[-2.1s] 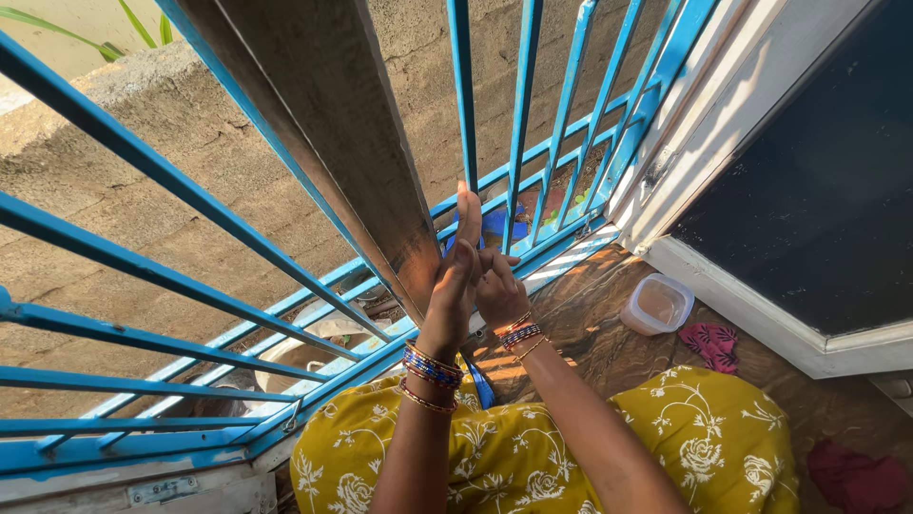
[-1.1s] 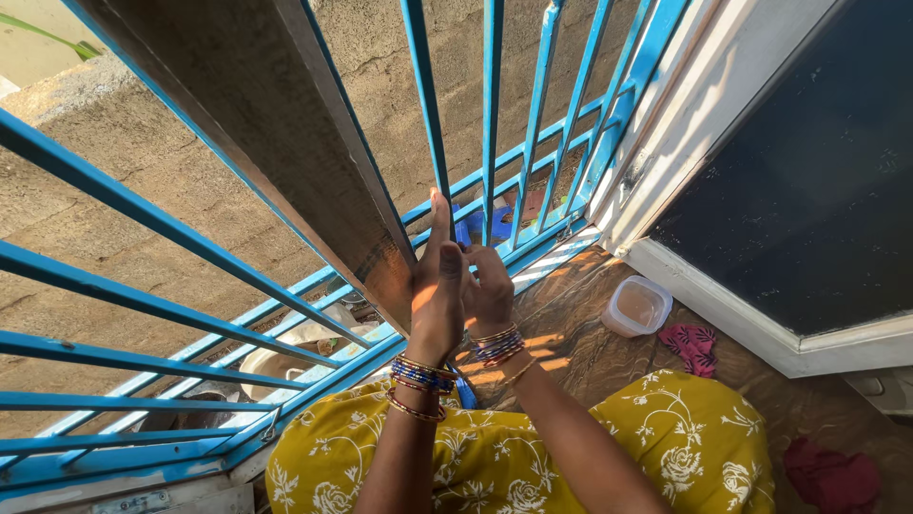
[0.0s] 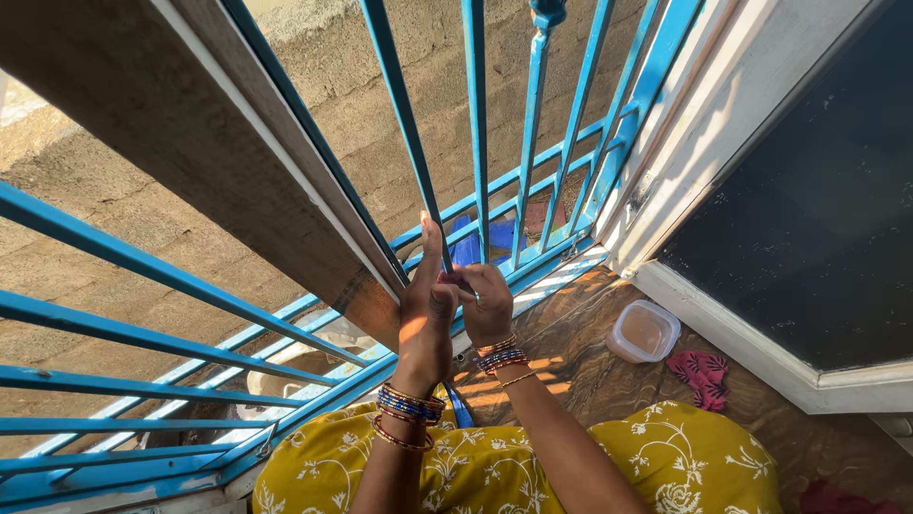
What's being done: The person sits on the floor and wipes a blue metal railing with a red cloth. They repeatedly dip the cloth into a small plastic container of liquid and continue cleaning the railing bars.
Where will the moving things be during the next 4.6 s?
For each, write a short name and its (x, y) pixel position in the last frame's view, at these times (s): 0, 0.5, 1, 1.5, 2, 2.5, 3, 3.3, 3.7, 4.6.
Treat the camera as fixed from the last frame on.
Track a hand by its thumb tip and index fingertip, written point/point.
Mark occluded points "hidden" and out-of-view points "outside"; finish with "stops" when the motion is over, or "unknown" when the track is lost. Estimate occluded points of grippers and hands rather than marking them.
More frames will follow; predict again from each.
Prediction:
small red cloth: (456, 278) (465, 307) (461, 286) (458, 264) (453, 262) (463, 265) (461, 273) (458, 301) (466, 269) (464, 295)
left hand: (434, 294)/(426, 226) (430, 292)/(422, 222) (443, 296)/(428, 224) (440, 294)/(431, 224) (436, 290)/(420, 234) (407, 320)/(429, 232) (400, 318)/(439, 234) (399, 313)/(437, 231) (400, 322)/(439, 235) (426, 330)/(443, 247)
right hand: (458, 285)/(460, 269) (468, 311)/(470, 300) (454, 293)/(464, 281) (454, 276)/(450, 258) (455, 277)/(449, 256) (459, 275)/(462, 258) (469, 268)/(459, 269) (467, 283)/(459, 288) (467, 271)/(460, 269) (458, 303)/(464, 296)

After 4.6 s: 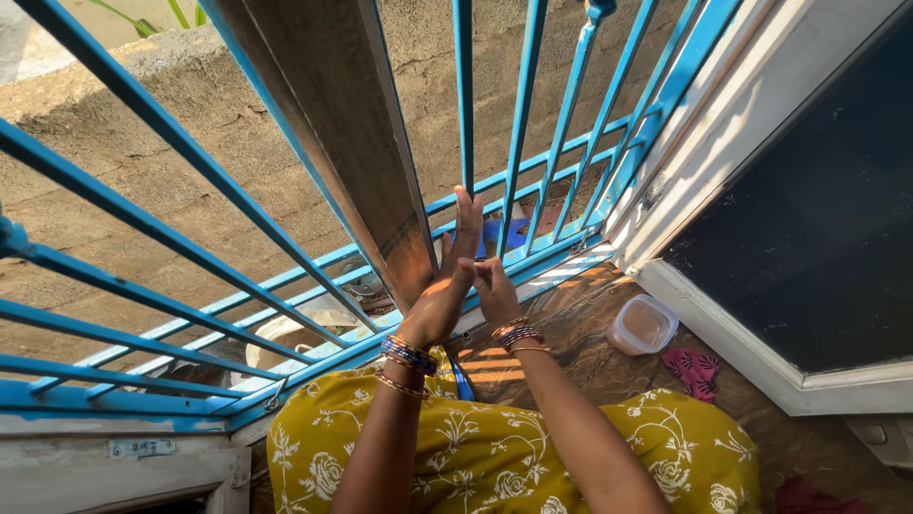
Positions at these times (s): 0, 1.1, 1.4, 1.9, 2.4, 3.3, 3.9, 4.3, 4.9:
small red cloth: (478, 268) (510, 215) (504, 240) (508, 255) (511, 244) (494, 254) (485, 260) hidden hidden
left hand: (462, 267)/(476, 204) (449, 272)/(466, 242) (453, 267)/(462, 237) (454, 270)/(466, 244) (451, 270)/(463, 241) (455, 270)/(464, 246) (449, 268)/(464, 243) (438, 264)/(460, 241) (439, 265)/(458, 245)
right hand: (472, 276)/(478, 270) (504, 222)/(516, 221) (495, 242)/(510, 241) (496, 255)/(508, 253) (509, 248)/(513, 241) (509, 280)/(502, 274) (483, 264)/(484, 250) (496, 288)/(491, 286) (470, 296)/(464, 285)

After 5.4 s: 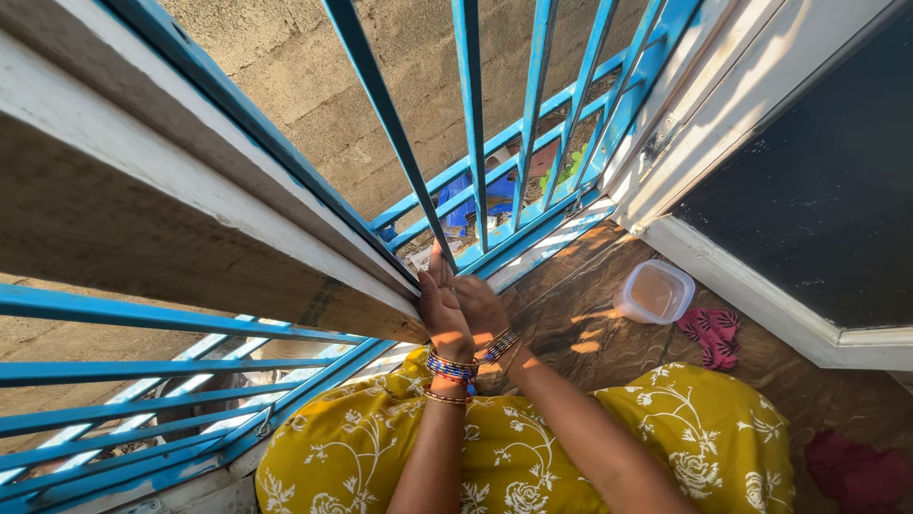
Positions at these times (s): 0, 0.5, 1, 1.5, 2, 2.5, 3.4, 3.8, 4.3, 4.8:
small red cloth: hidden (568, 204) (518, 248) (525, 237) (517, 252) (509, 267) (560, 265) (586, 264) hidden hidden
small clear plastic container: (655, 293) (655, 293) (655, 293) (655, 293) (655, 293) (655, 293) (655, 293) (655, 293) (632, 284) (620, 292)
left hand: (420, 277)/(440, 245) (454, 282)/(439, 252) (473, 288)/(456, 257) (485, 271)/(502, 242) (468, 269)/(485, 243) (458, 275)/(483, 244) (453, 268)/(495, 250) (452, 278)/(493, 261) (473, 279)/(505, 271) (483, 287)/(513, 282)
right hand: (454, 305)/(447, 292) (569, 215)/(567, 202) (529, 244)/(523, 242) (531, 240)/(531, 231) (577, 209)/(593, 190) (507, 286)/(505, 278) (509, 312)/(508, 295) (602, 254)/(597, 251) (623, 280)/(628, 279) (599, 303)/(601, 295)

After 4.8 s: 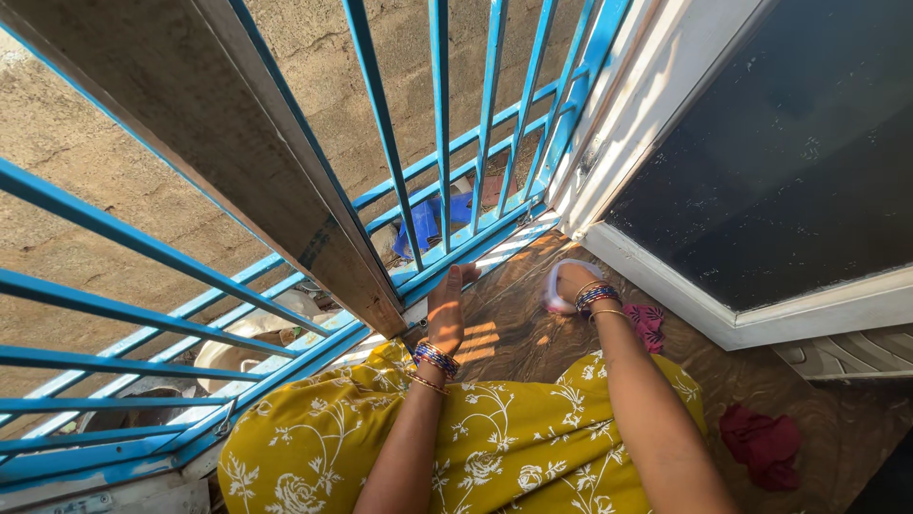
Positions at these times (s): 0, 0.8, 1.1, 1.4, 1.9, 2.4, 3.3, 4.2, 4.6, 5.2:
small red cloth: hidden (541, 275) (532, 283) (532, 284) hidden hidden hidden (504, 270) (505, 271) (473, 256)
small clear plastic container: (569, 286) (531, 293) (525, 295) (525, 295) (525, 295) (525, 295) (525, 295) (525, 295) (525, 295) (549, 289)
left hand: (450, 269)/(475, 270) (471, 297)/(487, 299) (497, 306)/(508, 305) (512, 307)/(529, 298) (568, 295)/(585, 281) (459, 254)/(492, 257) (418, 252)/(462, 258) (498, 274)/(491, 268) (486, 269)/(481, 273) (452, 263)/(450, 268)
right hand: (551, 294)/(554, 287) (544, 285)/(535, 277) (539, 289)/(530, 284) (538, 286)/(530, 285) (531, 285)/(520, 268) (528, 277)/(529, 273) (517, 272)/(513, 267) (504, 288)/(498, 262) (508, 291)/(520, 275) (567, 284)/(565, 268)

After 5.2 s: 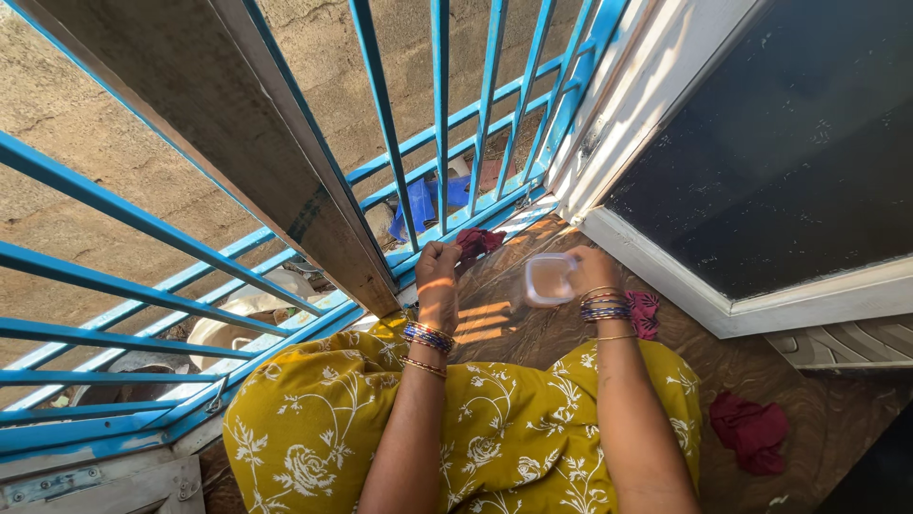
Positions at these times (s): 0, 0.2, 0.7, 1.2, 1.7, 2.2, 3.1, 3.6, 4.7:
small red cloth: (478, 243) (481, 245) (500, 256) (687, 303) (505, 242) (499, 256) (544, 204) (516, 150) (504, 204)
small clear plastic container: (551, 280) (594, 276) (612, 274) stops
left hand: (456, 248)/(454, 253) (461, 251)/(455, 255) (496, 267)/(482, 251) (459, 248)/(451, 250) (475, 247)/(474, 247) (475, 254)/(463, 239) (505, 200)/(481, 176) (503, 188)/(480, 156) (503, 189)/(480, 159)
right hand: (570, 275)/(568, 259) (618, 269)/(617, 254) (493, 260)/(492, 243) (553, 240)/(553, 235) (511, 246)/(506, 234) (534, 234)/(528, 233) (540, 198)/(548, 200) (517, 151)/(525, 138) (503, 191)/(507, 187)

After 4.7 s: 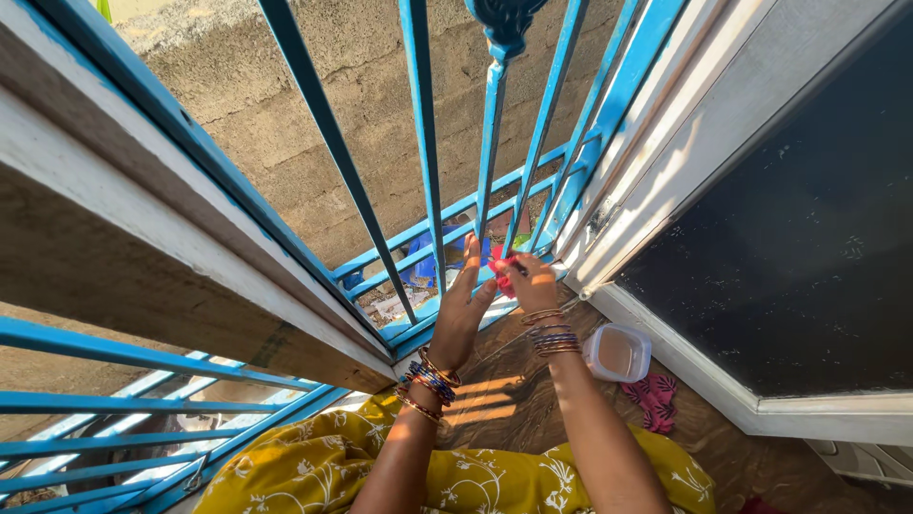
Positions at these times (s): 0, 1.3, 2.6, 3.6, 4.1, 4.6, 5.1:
small red cloth: (504, 273) (538, 207) (527, 242) (519, 249) (532, 268) (543, 242) (514, 276)
left hand: (492, 280)/(472, 240) (524, 301)/(491, 249) (513, 299)/(495, 250) (502, 291)/(499, 250) stops
right hand: (502, 260)/(507, 254) (544, 198)/(554, 196) (521, 241)/(534, 236) (524, 275)/(526, 245) (545, 270)/(536, 262) (542, 255)/(544, 229) (516, 279)/(520, 272)

